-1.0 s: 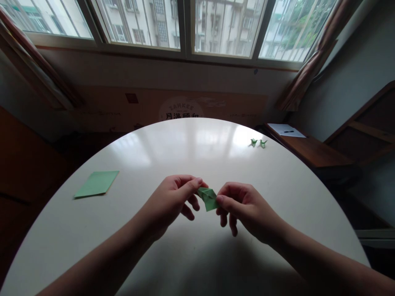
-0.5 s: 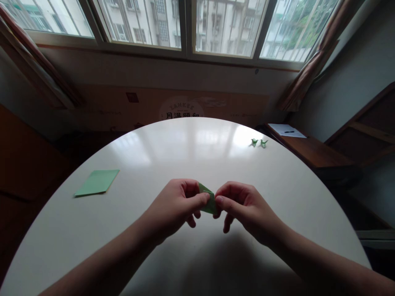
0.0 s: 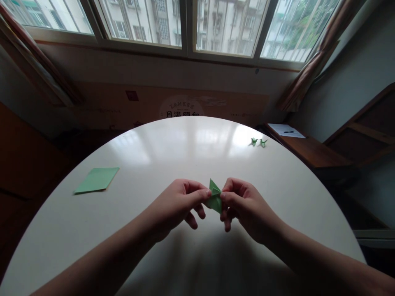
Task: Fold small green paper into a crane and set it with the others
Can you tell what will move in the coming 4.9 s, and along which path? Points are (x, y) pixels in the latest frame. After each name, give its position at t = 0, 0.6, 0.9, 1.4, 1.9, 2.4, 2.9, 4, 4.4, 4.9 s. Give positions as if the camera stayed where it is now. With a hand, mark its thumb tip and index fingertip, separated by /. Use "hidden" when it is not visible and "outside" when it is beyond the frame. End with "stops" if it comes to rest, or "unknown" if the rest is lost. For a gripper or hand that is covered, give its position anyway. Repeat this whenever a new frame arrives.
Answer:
green folded origami paper: (214, 197) (209, 192) (212, 192) (218, 200) (218, 201) (218, 206) (216, 201) (212, 185) (215, 184) (218, 186)
left hand: (218, 196)/(216, 205) (217, 194)/(213, 205) (218, 197)/(214, 205) (221, 199)/(219, 203) (220, 198)/(221, 202) (217, 201)/(219, 206) (216, 197)/(215, 201) (219, 195)/(221, 198) (220, 193)/(220, 198) (214, 186)/(208, 192)
right hand: (217, 196)/(226, 200) (212, 199)/(215, 200) (212, 202)/(217, 203) (219, 198)/(221, 201) (218, 199)/(222, 202) (221, 203)/(224, 205) (225, 200)/(222, 201) (215, 196)/(213, 194) (217, 192)/(217, 193) (215, 197)/(214, 195)

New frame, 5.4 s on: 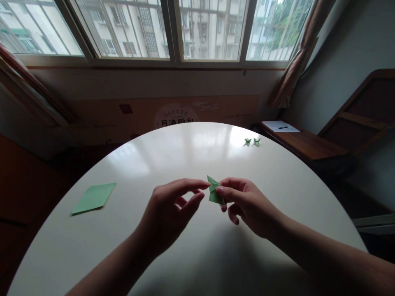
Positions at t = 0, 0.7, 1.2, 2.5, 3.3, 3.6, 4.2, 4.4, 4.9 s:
green folded origami paper: (215, 191) (212, 195) (211, 195) (215, 189) (221, 190) (222, 190) (223, 189) (219, 193) (209, 219)
left hand: (206, 195)/(210, 190) (210, 201)/(213, 206) (208, 199)/(208, 197) (215, 194)/(219, 196) (214, 203)/(227, 196) (215, 203)/(227, 197) (213, 198)/(217, 184) (211, 202)/(219, 200) (201, 213)/(208, 219)
right hand: (215, 190)/(214, 195) (213, 196)/(211, 203) (212, 198)/(209, 204) (214, 197)/(217, 200) (214, 200)/(222, 202) (215, 199)/(222, 204) (219, 192)/(224, 201) (216, 197)/(222, 201) (211, 218)/(209, 217)

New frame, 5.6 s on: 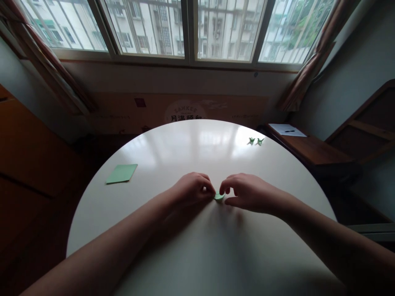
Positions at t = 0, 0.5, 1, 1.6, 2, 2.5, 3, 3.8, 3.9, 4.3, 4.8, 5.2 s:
green folded origami paper: (219, 197) (217, 204) stops
left hand: (211, 195)/(216, 197) (211, 210)/(220, 209) (210, 213)/(220, 215) (211, 216)/(220, 218) (211, 216)/(221, 216) (211, 214)/(222, 218) (210, 216)/(220, 220) (211, 216)/(219, 219) (211, 216)/(218, 220) (210, 216)/(218, 218) stops
right hand: (227, 200)/(222, 198) (224, 212)/(223, 214) (226, 209)/(222, 211) (225, 212)/(223, 214) (226, 213)/(223, 215) (225, 211)/(226, 215) (223, 207)/(225, 213) (228, 207)/(222, 213) (228, 207)/(221, 212) (229, 207)/(221, 211) (226, 207)/(220, 211) (226, 205)/(221, 208)

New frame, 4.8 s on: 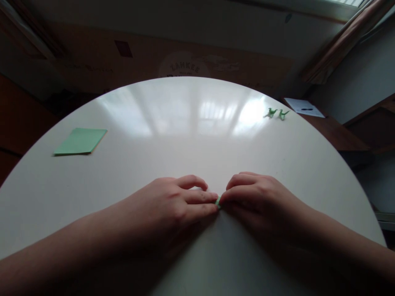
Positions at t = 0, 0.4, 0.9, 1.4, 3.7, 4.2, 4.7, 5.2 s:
right hand: (229, 205)/(220, 210) (230, 202)/(221, 206) (233, 202)/(226, 205) (231, 200)/(234, 208) (238, 193)/(228, 195) (237, 199)/(224, 195) (236, 201)/(223, 200) (234, 205)/(219, 212)

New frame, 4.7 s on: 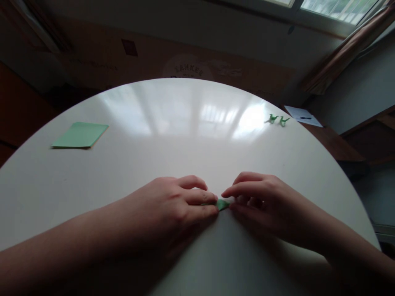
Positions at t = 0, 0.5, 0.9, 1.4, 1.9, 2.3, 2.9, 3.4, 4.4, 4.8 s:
green folded origami paper: (221, 204) (220, 203) (220, 203) (221, 204) (220, 204) (213, 205) (209, 212) (235, 132) (227, 173) (235, 172)
left hand: (207, 225)/(220, 222) (204, 223)/(221, 222) (208, 222)/(223, 221) (205, 225)/(224, 219) (200, 217)/(219, 217) (203, 223)/(214, 223) (200, 216)/(207, 202) (237, 133)/(221, 153) (224, 176)/(213, 197) (232, 175)/(225, 196)
right hand: (236, 205)/(222, 203) (233, 209)/(218, 215) (235, 211)/(222, 217) (240, 211)/(245, 224) (235, 207)/(227, 204) (227, 208)/(225, 214) (231, 219)/(228, 226) (231, 151)/(226, 158) (229, 179)/(225, 189) (236, 173)/(228, 183)

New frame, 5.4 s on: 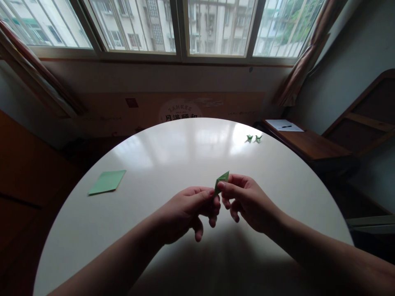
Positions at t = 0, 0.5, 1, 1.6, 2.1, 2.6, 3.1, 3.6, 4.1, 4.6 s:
left hand: (219, 188)/(218, 208) (221, 192)/(222, 211) (220, 195)/(217, 203) (215, 195)/(214, 204) (220, 197)/(220, 205) (218, 198)/(217, 206) (218, 195)/(218, 205) (218, 196)/(217, 205) (217, 193)/(215, 201) (214, 189)/(207, 183)
right hand: (218, 186)/(220, 194) (216, 191)/(217, 198) (217, 192)/(217, 196) (215, 195)/(215, 197) (217, 191)/(218, 198) (217, 194)/(219, 199) (216, 192)/(218, 196) (216, 193)/(218, 199) (215, 195)/(211, 194) (210, 198)/(215, 202)

